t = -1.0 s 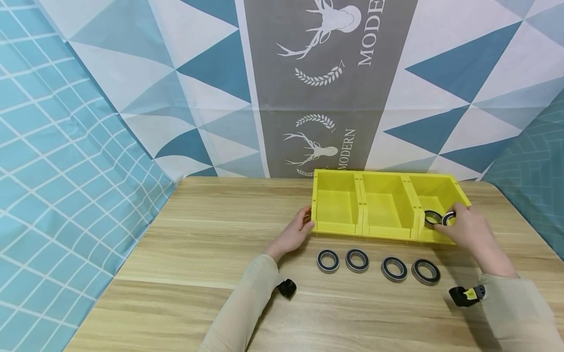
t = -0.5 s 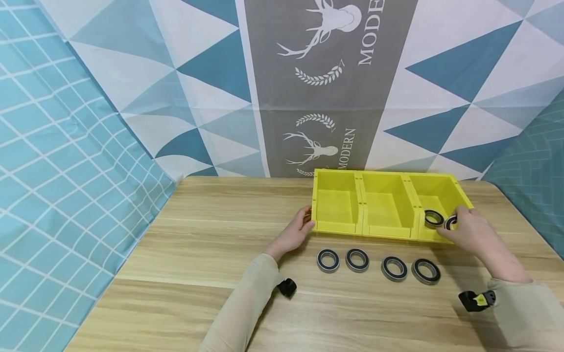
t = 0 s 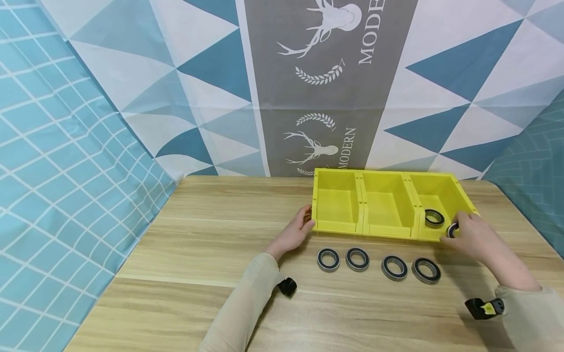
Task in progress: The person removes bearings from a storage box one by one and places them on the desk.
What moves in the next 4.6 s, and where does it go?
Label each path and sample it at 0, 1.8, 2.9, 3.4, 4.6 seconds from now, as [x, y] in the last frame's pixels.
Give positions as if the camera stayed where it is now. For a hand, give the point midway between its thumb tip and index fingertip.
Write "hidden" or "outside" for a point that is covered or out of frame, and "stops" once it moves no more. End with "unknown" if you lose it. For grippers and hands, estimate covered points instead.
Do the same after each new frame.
black and silver ring bearing: [455, 231] [462, 260] [463, 262] [463, 264] [467, 270]
right hand: [448, 235] [452, 266] [451, 268] [451, 268] [452, 241]

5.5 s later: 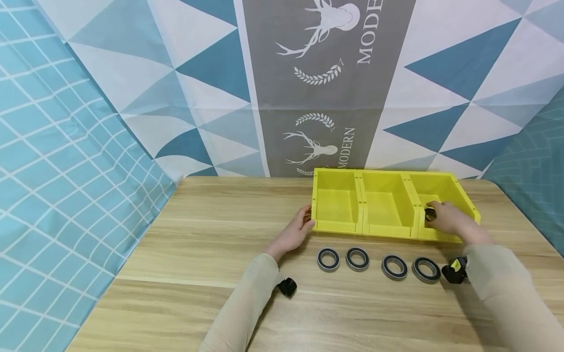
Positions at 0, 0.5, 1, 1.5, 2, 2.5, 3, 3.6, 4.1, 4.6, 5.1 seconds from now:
right hand: [425, 215] [422, 217] [423, 218] [426, 217] [427, 217] [429, 217] [430, 216] [431, 216] [434, 217] [435, 210] [431, 214]

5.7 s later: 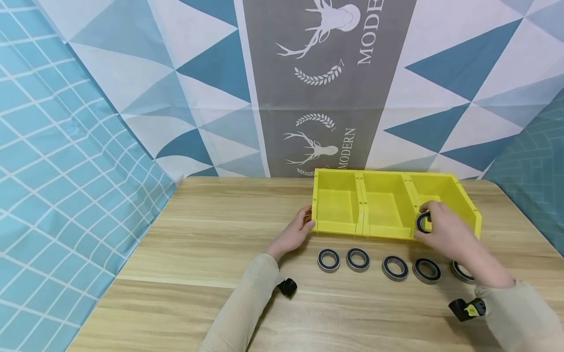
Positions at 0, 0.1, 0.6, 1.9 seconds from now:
black and silver ring bearing: [426, 222] [420, 226] [389, 254] hidden
right hand: [417, 223] [411, 227] [378, 257] unknown

